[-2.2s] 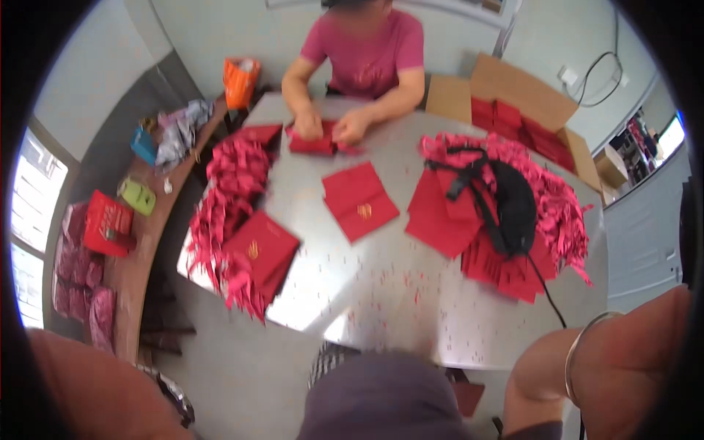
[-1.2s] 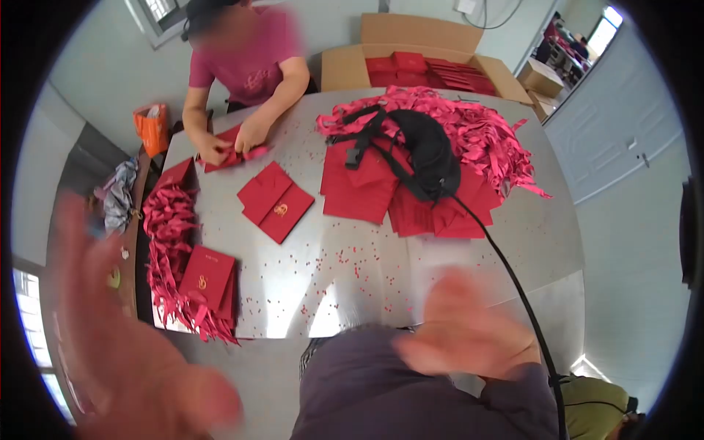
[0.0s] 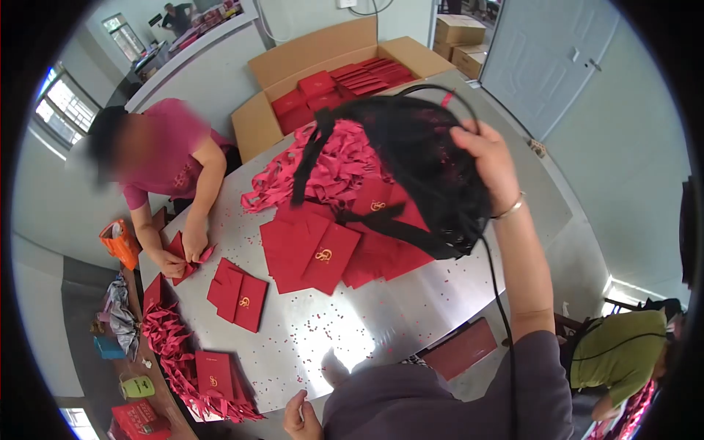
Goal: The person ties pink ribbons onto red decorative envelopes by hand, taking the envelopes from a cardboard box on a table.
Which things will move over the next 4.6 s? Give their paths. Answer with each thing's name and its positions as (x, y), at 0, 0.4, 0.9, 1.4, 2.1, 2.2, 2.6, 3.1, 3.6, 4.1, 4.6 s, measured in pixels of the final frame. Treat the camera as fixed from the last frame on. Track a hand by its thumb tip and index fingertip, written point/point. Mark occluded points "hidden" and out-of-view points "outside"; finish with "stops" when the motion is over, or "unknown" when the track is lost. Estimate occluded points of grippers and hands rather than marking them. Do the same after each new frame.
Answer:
black waist bag with straps: (427, 167) (544, 168) (569, 196) (542, 197) (540, 318) (541, 351) outside outside outside outside outside
left hand: (308, 403)/(302, 392) (326, 373)/(324, 360) (340, 375)/(340, 362) (348, 368)/(349, 357) (498, 332)/(503, 334) (491, 355)/(497, 353) outside outside outside outside outside
right hand: (453, 131)/(447, 128) (579, 151)/(572, 146) (589, 184)/(587, 184) (556, 188)/(555, 188) (564, 311)/(562, 307) (558, 346)/(556, 343) (496, 439)/(496, 436) outside outside outside unknown

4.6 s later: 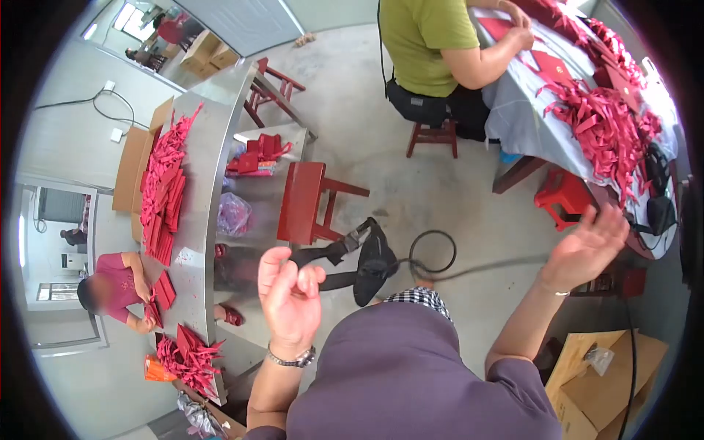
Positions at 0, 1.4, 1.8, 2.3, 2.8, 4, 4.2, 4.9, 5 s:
black waist bag with straps: (374, 264) (320, 273) (360, 299) (399, 288) (387, 292) (384, 245) (399, 279) (444, 274) (444, 266)
left hand: (288, 264)/(283, 248) (202, 279)/(193, 268) (322, 293)/(316, 281) (337, 326)/(335, 315) (328, 329)/(322, 316) (340, 281)/(350, 276) (387, 269)/(393, 262) (427, 256)/(429, 254) (419, 244)/(423, 245)
right hand: (624, 245)/(622, 215) (515, 196)/(519, 194) (545, 215)/(544, 211) (420, 251)/(422, 255) (396, 227)/(391, 241) (398, 225)/(400, 226) (397, 233)/(390, 245) (428, 229)/(428, 198) (431, 224)/(431, 197)

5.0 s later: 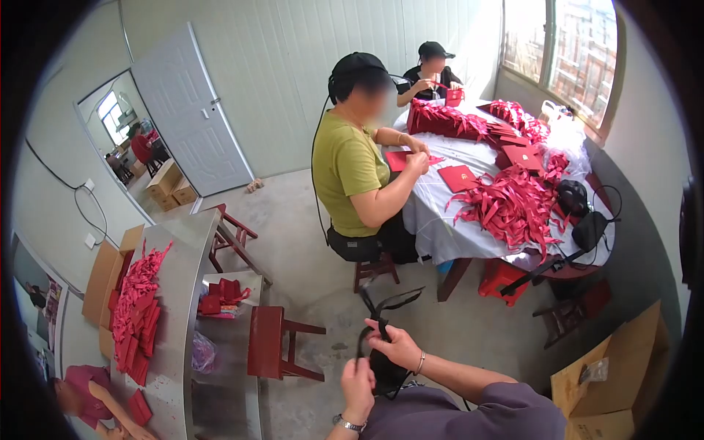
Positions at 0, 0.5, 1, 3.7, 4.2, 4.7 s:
black waist bag with straps: (387, 370) (398, 361) (397, 359) hidden hidden hidden
left hand: (363, 358)/(367, 359) (380, 351)/(390, 352) (389, 354)/(393, 354) unknown
right hand: (369, 342)/(366, 323) (383, 325)/(373, 334) (379, 334)/(382, 337) unknown

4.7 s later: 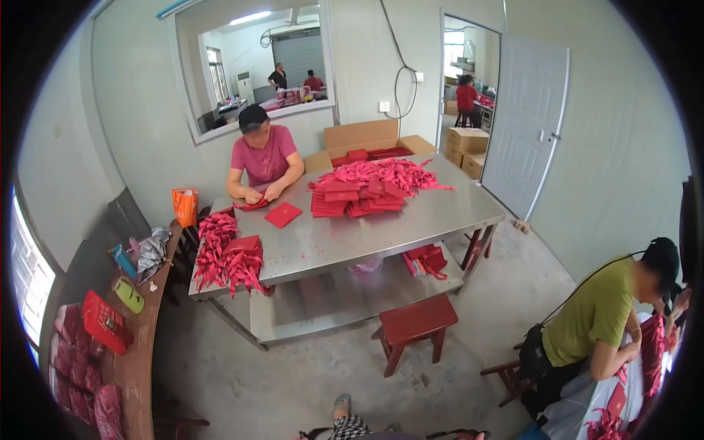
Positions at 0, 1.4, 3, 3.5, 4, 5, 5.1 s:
left hand: (305, 436)/outside (391, 438)/(396, 432) unknown
right hand: (468, 439)/outside outside unknown

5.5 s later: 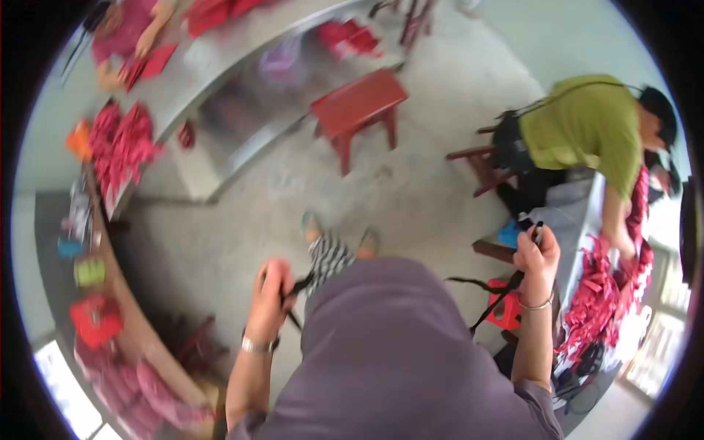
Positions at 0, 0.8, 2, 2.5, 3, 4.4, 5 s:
left hand: (275, 264)/(289, 273) (264, 301)/(279, 294) (280, 331)/(288, 330) (245, 326)/(255, 322) (297, 298)/(311, 302) (299, 310)/(311, 314) (296, 324)/(311, 308)
right hand: (514, 238)/(523, 244) (336, 239)/(343, 239) (294, 321)/(313, 303) (311, 298)/(316, 283) (323, 318)/(318, 289) (327, 328)/(315, 302) (318, 339)/(297, 308)

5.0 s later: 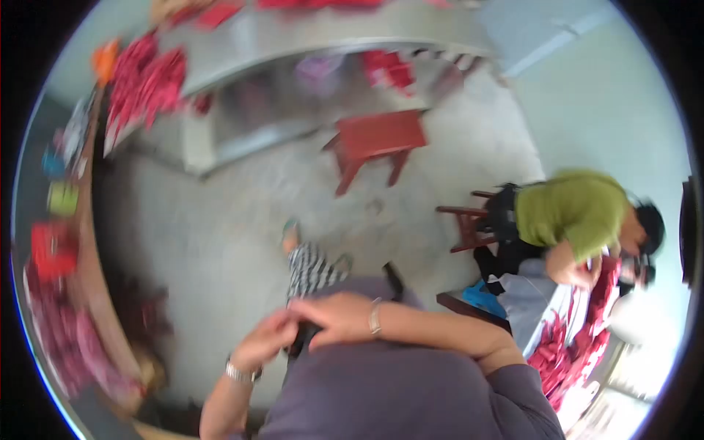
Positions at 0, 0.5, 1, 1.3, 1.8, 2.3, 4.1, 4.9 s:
black waist bag with straps: hidden hidden hidden (436, 373) (447, 352) (443, 337) hidden hidden
left hand: (299, 330)/(311, 317) (307, 286)/(313, 272) (368, 313)/(366, 304) (373, 307)/(371, 305) (353, 301)/(351, 300) (332, 304)/(326, 310) (219, 92)/(227, 94) unknown
right hand: (315, 349)/(298, 314) (271, 317)/(269, 307) (416, 286)/(411, 280) (432, 360)/(433, 342) (440, 378)/(443, 363) (445, 359)/(444, 359) (283, 111)/(288, 116) unknown

